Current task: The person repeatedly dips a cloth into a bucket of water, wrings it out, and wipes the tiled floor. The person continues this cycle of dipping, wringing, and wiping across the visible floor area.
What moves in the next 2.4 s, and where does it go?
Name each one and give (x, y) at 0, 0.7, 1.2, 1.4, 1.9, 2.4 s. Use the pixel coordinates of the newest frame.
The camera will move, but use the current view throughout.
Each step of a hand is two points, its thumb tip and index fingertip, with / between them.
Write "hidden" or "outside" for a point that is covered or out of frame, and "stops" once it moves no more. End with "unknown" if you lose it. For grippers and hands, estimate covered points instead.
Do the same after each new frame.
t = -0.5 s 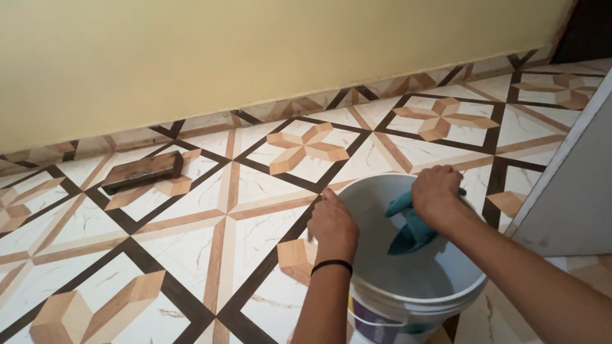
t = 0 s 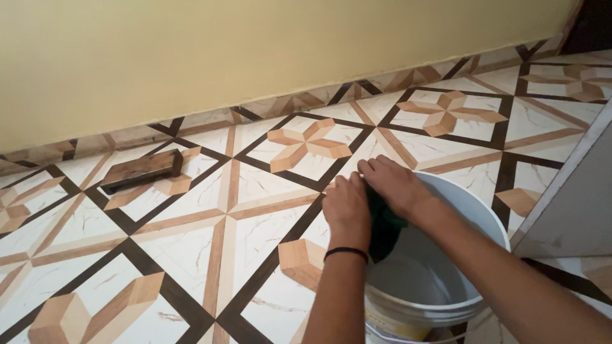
white plastic bucket: (426, 260) (418, 262) (411, 252) (408, 242) (412, 221) (419, 224)
teal cloth: (382, 225) (415, 224) (408, 193) (413, 193) (417, 167) (441, 96)
left hand: (358, 195)/(354, 185) (348, 205)/(339, 198) (336, 214)/(323, 207) (345, 212)/(314, 199) (358, 186)/(345, 192) (365, 191)/(359, 183)
right hand: (374, 184)/(365, 173) (430, 188)/(428, 184) (429, 161)/(408, 154) (421, 159)/(404, 160) (443, 115)/(434, 119) (483, 29)/(492, 4)

